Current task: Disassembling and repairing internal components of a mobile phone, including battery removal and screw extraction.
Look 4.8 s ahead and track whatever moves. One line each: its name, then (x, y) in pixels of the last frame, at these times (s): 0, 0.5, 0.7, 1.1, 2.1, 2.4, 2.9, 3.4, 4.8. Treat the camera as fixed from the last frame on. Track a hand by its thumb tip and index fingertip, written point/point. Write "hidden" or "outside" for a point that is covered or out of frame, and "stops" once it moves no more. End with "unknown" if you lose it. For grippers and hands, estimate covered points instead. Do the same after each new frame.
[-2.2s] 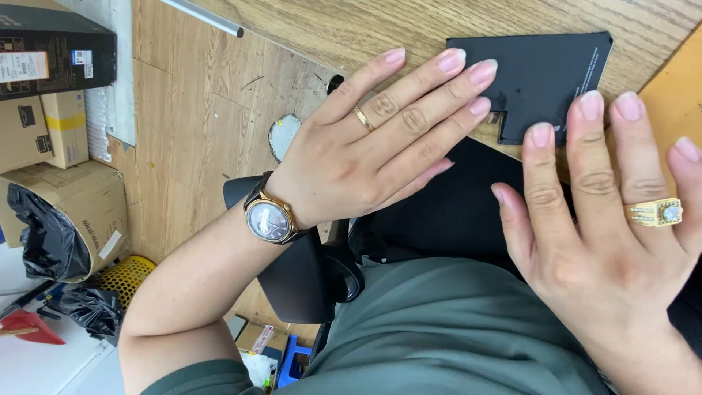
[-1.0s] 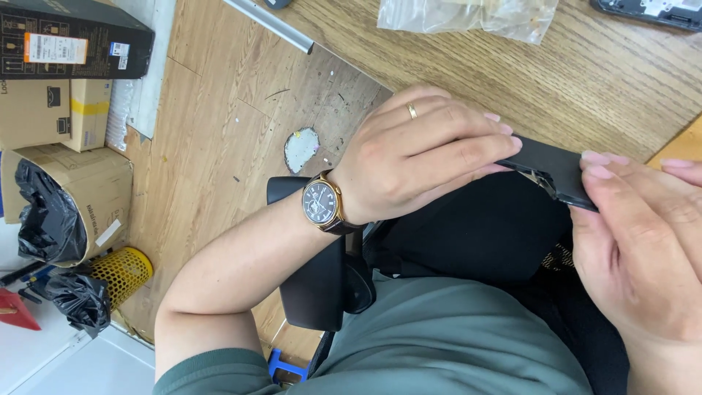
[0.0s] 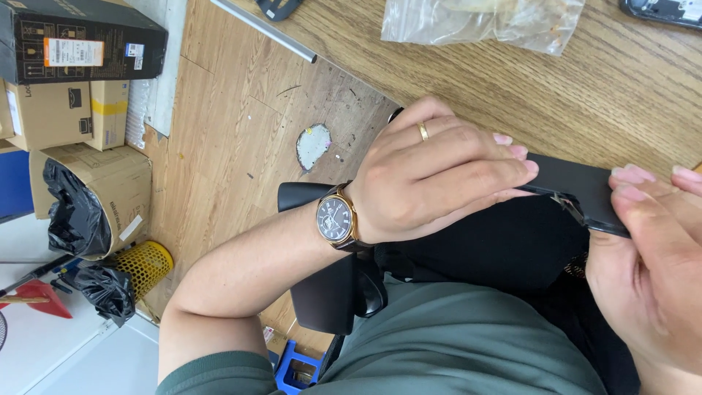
black L-shaped phone battery: (573, 188) (615, 347) (603, 353) outside outside outside (615, 320) (617, 315) (612, 348)
left hand: (527, 183)/(527, 170) (509, 295)/(528, 293) (564, 364)/(510, 369) outside outside (658, 377)/(592, 388) (593, 286)/(547, 315) (591, 282)/(549, 313) (661, 362)/(615, 358)
right hand: (608, 187)/(617, 199) outside/(631, 380) (650, 384)/(615, 363) outside outside outside outside (694, 351)/(655, 359) (653, 350)/(651, 349)

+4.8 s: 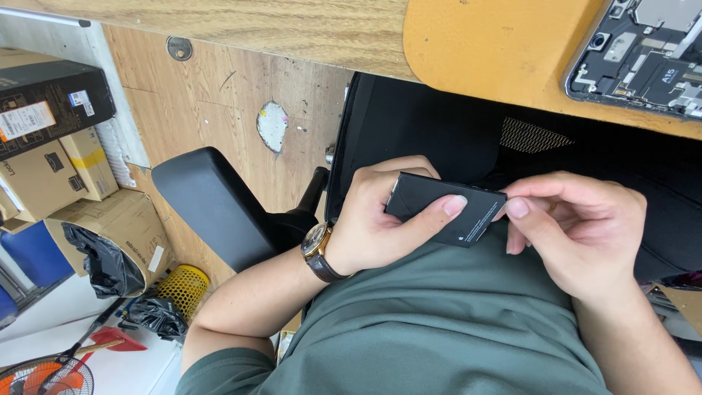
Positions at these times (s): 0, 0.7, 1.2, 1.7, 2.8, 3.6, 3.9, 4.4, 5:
black L-shaped phone battery: (448, 208) (447, 206) (443, 213) (449, 227) (441, 228) (440, 228) (452, 234) (472, 235) hidden
left hand: (459, 202)/(433, 216) (462, 210)/(443, 209) (442, 189)/(428, 205) (453, 198)/(444, 221) (439, 206)/(411, 226) (449, 214)/(416, 233) (478, 222)/(440, 239) (529, 243)/(485, 246) unknown
right hand: (507, 198)/(508, 197) (503, 188)/(508, 193) (515, 217)/(548, 208) (508, 225)/(578, 258) (508, 238)/(567, 252) (542, 231)/(537, 276) (528, 271)/(534, 277) (623, 254)/(606, 237) (532, 248)/(520, 227)

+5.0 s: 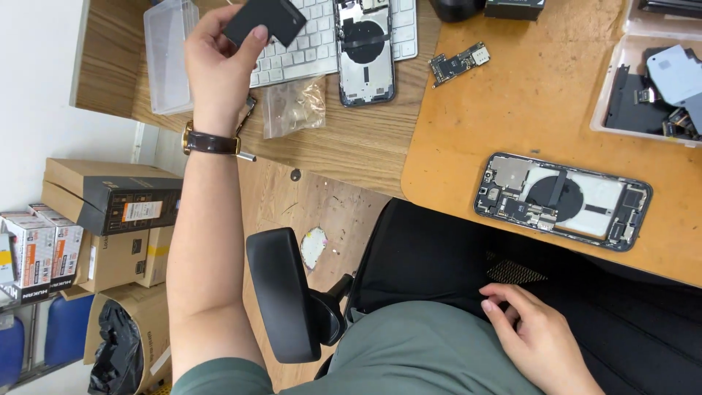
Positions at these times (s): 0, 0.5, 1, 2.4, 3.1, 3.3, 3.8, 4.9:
black L-shaped phone battery: (267, 19) (289, 29) (295, 39) stops
opened blue phone with logic board: (563, 201) (563, 201) (563, 201) (563, 201) (561, 219) (529, 271) (518, 191) (573, 229)
left hand: (260, 32)/(249, 13) (283, 35)/(268, 6) (469, 260)/(470, 251) (525, 258)/(521, 256) (520, 233)/(562, 173) (530, 330)/(567, 143) (544, 257)/(559, 200) (578, 193)/(570, 184)
right hand: (487, 307)/(482, 297) (494, 306)/(488, 293) outside (679, 336)/(671, 319) (599, 256)/(641, 179) (564, 313)/(622, 217) (573, 301)/(569, 273) outside/(673, 218)

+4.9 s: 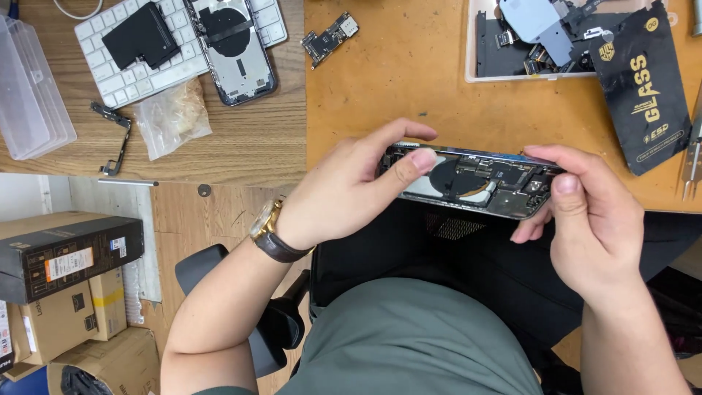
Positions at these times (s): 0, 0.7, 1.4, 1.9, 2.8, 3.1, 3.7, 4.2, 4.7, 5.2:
opened blue phone with logic board: (469, 181) (474, 160) (455, 146) (466, 154) (455, 193) (442, 195) (441, 193) (440, 197) (431, 198) (437, 195)
metal tweezers: (694, 148) (694, 148) hidden hidden (497, 209) (492, 207) (495, 212) (495, 212) (530, 219) (499, 227)
left hand: (426, 156)/(434, 143) (445, 160)/(447, 151) (423, 125)/(428, 124) (431, 152)/(433, 141) (422, 204)/(429, 184) (416, 203)/(422, 185) (413, 201)/(425, 181) (406, 206)/(421, 190) (399, 204)/(413, 188) (402, 202)/(416, 186)
right hand: (563, 176)/(534, 154) (581, 164)/(567, 126) unknown

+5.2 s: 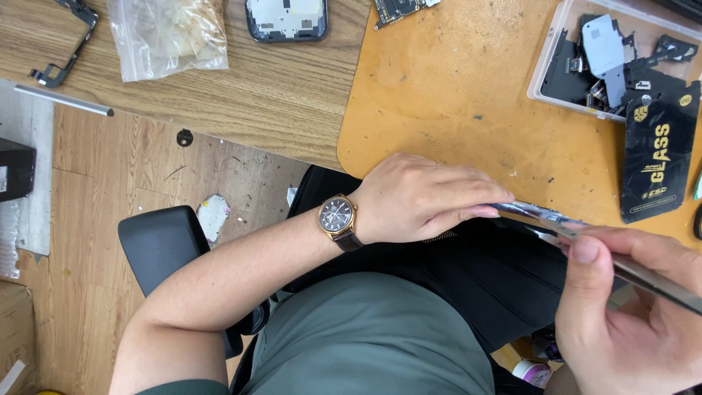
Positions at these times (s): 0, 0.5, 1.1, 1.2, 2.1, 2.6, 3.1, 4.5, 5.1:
opened blue phone with logic board: (513, 210) (516, 211) (515, 213) (517, 212) (517, 194) (553, 202) (567, 199) (521, 192) (526, 194)
metal tweezers: (614, 262) (619, 287) (616, 263) (627, 267) (613, 234) outside hidden hidden hidden
left hand: (489, 212)/(507, 197) (488, 214)/(505, 197) (488, 212)/(504, 199) (488, 211)/(505, 198) (497, 197)/(512, 185) (508, 201)/(520, 194) (522, 183)/(536, 179) (508, 181)/(490, 160) (519, 187)/(494, 168)
right hand: (584, 231)/(596, 235) (584, 235)/(563, 243) (581, 227)/(593, 238) (593, 232)/(593, 239) (620, 251)/(627, 234) outside outside outside outside

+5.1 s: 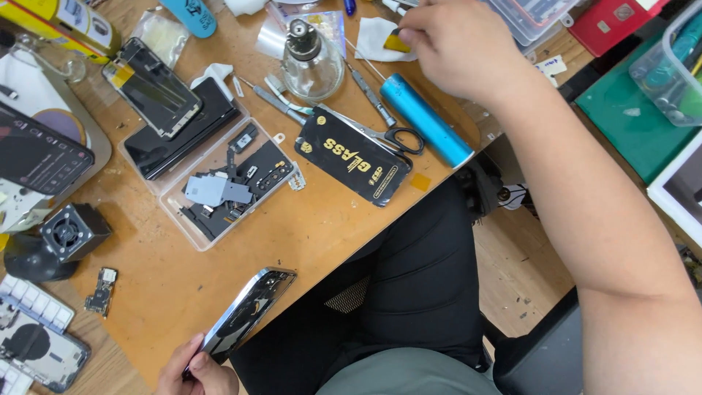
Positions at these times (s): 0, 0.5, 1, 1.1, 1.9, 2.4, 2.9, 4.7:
opened blue phone with logic board: (244, 315) (225, 314) (154, 345) (143, 351) (170, 357) (168, 357) (159, 364) (160, 363)
small metal pry blade with yellow grip: (397, 42) (390, 98) (332, 226) (299, 245) (255, 300) (306, 263) (263, 280) (263, 286)
left hand: (194, 351)/(195, 338) (182, 351)/(194, 336) (136, 369)/(140, 357) (128, 378)/(135, 361) (165, 363)/(167, 352) (166, 361)/(164, 351) (160, 365)/(153, 359) (163, 365)/(153, 358)
right hand: (412, 31)/(404, 35) (401, 82)/(413, 78) (326, 226)/(334, 210) (289, 243)/(302, 233) (262, 294)/(261, 288) (310, 257)/(307, 250) (271, 279)/(272, 266) (268, 275)/(258, 266)

